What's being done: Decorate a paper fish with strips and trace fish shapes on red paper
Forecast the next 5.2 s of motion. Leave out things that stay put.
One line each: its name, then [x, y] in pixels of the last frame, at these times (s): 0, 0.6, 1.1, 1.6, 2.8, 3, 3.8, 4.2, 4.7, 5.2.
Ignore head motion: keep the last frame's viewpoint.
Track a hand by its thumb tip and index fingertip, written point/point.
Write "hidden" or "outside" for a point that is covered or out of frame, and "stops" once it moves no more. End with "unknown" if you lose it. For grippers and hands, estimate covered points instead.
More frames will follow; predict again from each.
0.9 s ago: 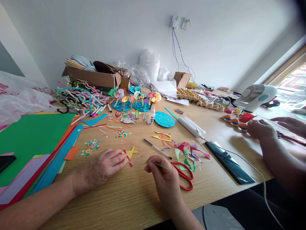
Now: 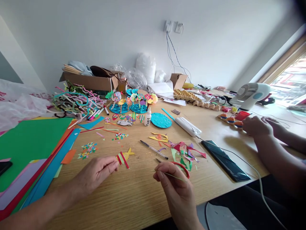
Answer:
light green paper strip: [164, 172] [142, 183] [140, 187] [136, 168] [133, 168] stops
left hand: [118, 162]/[117, 173] [129, 159]/[128, 169] [133, 161]/[129, 165] [130, 150]/[130, 151] [122, 149]/[121, 151] stops
right hand: [159, 172]/[158, 174] [146, 188]/[139, 189] [142, 192]/[135, 191] [141, 170]/[135, 174] [137, 172]/[134, 177] stops

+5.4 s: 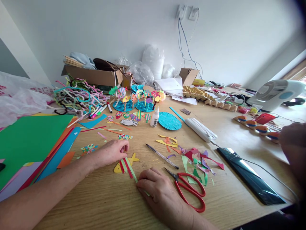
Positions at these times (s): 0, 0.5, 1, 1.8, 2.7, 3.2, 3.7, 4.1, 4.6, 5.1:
left hand: [123, 154]/[125, 153] [124, 154]/[124, 157] [124, 154]/[125, 157] [130, 198]/[139, 184] [135, 206]/[138, 185] [133, 203]/[139, 185] [133, 202]/[139, 185] [135, 203]/[139, 185] [113, 180]/[132, 173] [120, 155]/[128, 155]
right hand: [140, 186]/[136, 192] [138, 192]/[137, 194] [146, 177]/[143, 184] [135, 163]/[130, 167] [130, 158]/[127, 162] [129, 158]/[127, 162] [128, 156]/[125, 159] [128, 157]/[125, 160] [137, 164]/[132, 168] [134, 162]/[127, 166]

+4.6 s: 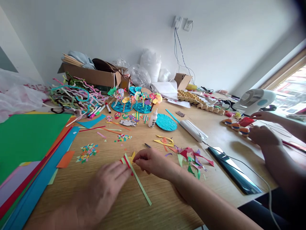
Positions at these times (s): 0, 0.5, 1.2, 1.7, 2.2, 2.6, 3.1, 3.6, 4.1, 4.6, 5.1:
light green paper strip: [137, 178] [137, 178] [137, 178] [138, 178] [138, 178] [138, 178] [138, 178] [138, 178] [138, 179] [146, 193] [146, 193]
left hand: [116, 176]/[133, 171] [121, 154]/[128, 153] [121, 154]/[128, 155] [118, 156]/[129, 154] [118, 156]/[128, 154] [118, 156]/[128, 155] [118, 157]/[129, 155] [118, 156]/[129, 155] [118, 157]/[128, 155] [113, 146]/[120, 144] [102, 160]/[108, 162]
right hand: [138, 162]/[133, 166] [135, 161]/[129, 164] [132, 162]/[131, 167] [133, 164]/[128, 169] [136, 169]/[129, 173] [139, 169]/[131, 171] [137, 167]/[129, 171] [136, 167]/[129, 169] [139, 171]/[130, 174] [153, 191]/[149, 195] [154, 197]/[149, 201]

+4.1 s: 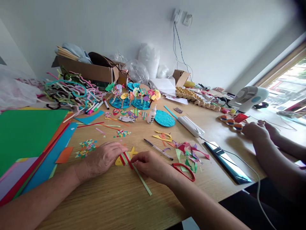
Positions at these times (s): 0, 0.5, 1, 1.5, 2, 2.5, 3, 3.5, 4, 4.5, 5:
red paper strip: [91, 125] [91, 125] [91, 125] [91, 125] [92, 124] [94, 123] [94, 121] [96, 117] [139, 149] [143, 156] [159, 171]
left hand: [117, 152]/[128, 151] [112, 141]/[120, 139] [102, 155]/[108, 157] [94, 121]/[97, 122] [93, 126]/[93, 122] [93, 126]/[93, 123] [93, 125]/[92, 123] [96, 119]/[98, 121] [130, 148]/[134, 149] [135, 151]/[131, 153] [142, 157]/[137, 158]
right hand: [138, 165]/[130, 168] [152, 183]/[148, 187] [154, 189]/[149, 193] [129, 163]/[128, 167] [129, 160]/[125, 164] [128, 160]/[125, 164] [127, 160]/[126, 165] [133, 150]/[127, 154] [136, 149]/[136, 154] [144, 159]/[145, 164] [163, 155]/[157, 148]

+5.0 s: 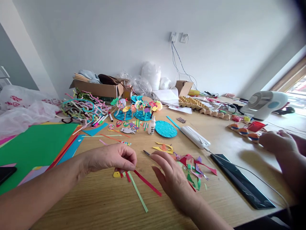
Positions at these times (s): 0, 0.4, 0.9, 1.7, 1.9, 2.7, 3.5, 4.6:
red paper strip: [146, 182] [145, 175] [136, 172] [131, 170] stops
left hand: [134, 168]/[130, 169] [136, 166]/[134, 167] [129, 161]/[126, 164] [128, 160]/[125, 163] [127, 160]/[125, 163] [126, 160]/[124, 163] stops
right hand: [157, 167]/[150, 160] [145, 174]/[141, 176] [136, 173]/[135, 177] [134, 175]/[132, 178] [134, 177]/[133, 179] [134, 178]/[134, 179] [133, 178]/[133, 179] [132, 181]/[133, 181]

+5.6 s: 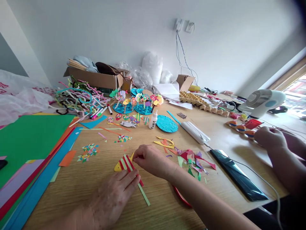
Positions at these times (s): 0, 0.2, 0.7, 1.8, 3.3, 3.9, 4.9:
left hand: [127, 185]/[140, 179] [128, 184]/[140, 178] [129, 188]/[140, 179] [130, 190]/[140, 179] [121, 152]/[128, 154] [120, 154]/[128, 157] [121, 155]/[129, 156]
right hand: [138, 159]/[133, 162] [135, 160]/[130, 163] [133, 160]/[130, 164] [130, 155]/[127, 159] [131, 156]/[131, 165] [134, 159]/[133, 168] [135, 161]/[133, 169]

